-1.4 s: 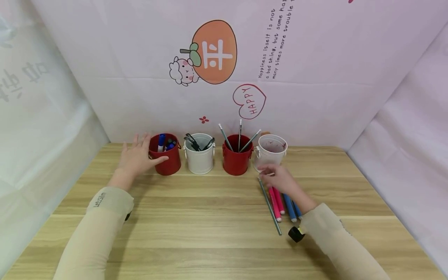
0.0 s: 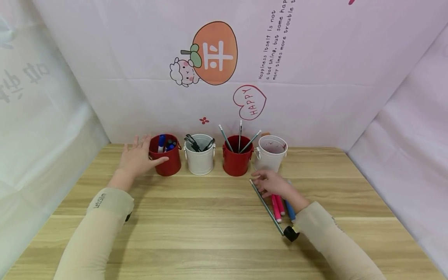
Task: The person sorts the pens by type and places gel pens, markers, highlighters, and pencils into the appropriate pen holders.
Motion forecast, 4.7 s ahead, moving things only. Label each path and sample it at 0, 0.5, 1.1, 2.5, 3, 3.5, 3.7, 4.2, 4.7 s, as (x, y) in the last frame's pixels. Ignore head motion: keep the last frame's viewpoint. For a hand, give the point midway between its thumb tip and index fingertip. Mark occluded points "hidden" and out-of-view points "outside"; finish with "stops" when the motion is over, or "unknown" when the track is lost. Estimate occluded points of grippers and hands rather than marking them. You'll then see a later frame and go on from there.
gray-green pencil: (267, 208) (266, 208) (265, 207) (265, 200) (265, 191) (261, 173) (258, 164) (263, 141) (265, 137)
right hand: (258, 180) (256, 188) (256, 190) (257, 178) (259, 167) (262, 148) (266, 140) (284, 126) (285, 126)

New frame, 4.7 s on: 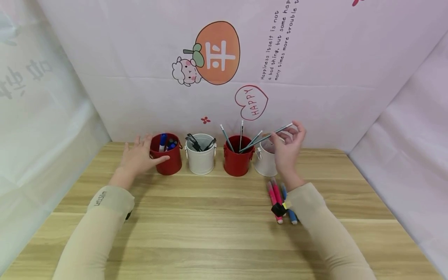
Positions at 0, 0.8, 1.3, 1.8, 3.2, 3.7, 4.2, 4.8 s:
gray-green pencil: (266, 138) (249, 149) stops
right hand: (286, 127) (273, 136) (276, 137) (281, 144) (297, 176) (296, 181) (294, 187) (294, 187)

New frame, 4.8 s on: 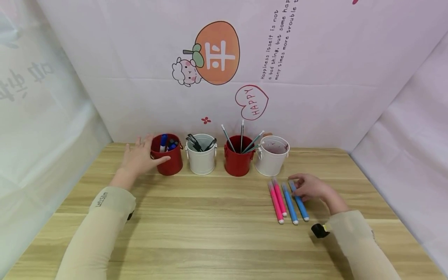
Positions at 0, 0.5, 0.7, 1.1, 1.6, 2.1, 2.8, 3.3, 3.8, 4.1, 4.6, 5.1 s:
blue highlighter: (299, 201) (302, 197) (303, 194) (303, 189) (303, 180) (305, 160) (306, 143) (294, 143) (284, 146) (272, 147) stops
right hand: (295, 187) (299, 182) (301, 179) (301, 172) (304, 163) (315, 145) (324, 135) (311, 134) (298, 135) (296, 137) (297, 138) (298, 140)

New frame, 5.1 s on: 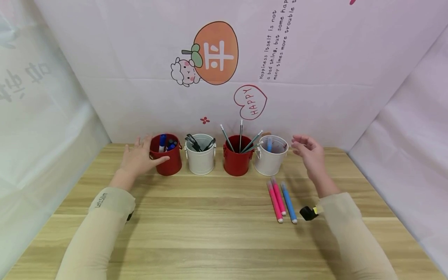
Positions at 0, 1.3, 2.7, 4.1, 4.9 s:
blue highlighter: (288, 202) (288, 202) (289, 203) (294, 192) (295, 173)
right hand: (297, 140) (293, 170) (287, 190) (291, 176) (297, 157)

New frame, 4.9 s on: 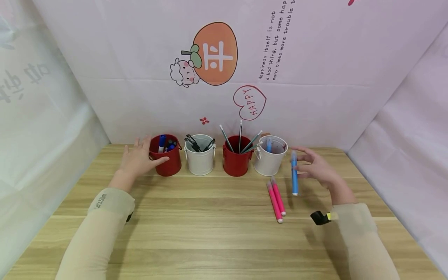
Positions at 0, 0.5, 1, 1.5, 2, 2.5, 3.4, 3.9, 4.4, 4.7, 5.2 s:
blue highlighter: (295, 173) (294, 162) (298, 145) (295, 142) (286, 145) (266, 146) stops
right hand: (297, 157) (300, 146) (312, 134) (310, 133) (298, 133) (292, 138) (290, 140) (286, 150) (283, 166) (281, 172) (280, 178)

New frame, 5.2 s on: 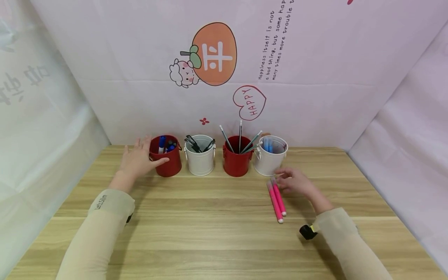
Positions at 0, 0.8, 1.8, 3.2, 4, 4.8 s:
pink highlighter: (279, 197) (279, 197) (281, 196) (290, 180) (293, 156) (292, 141)
right hand: (280, 178) (278, 184) (280, 184) (292, 164) (304, 141) (309, 130)

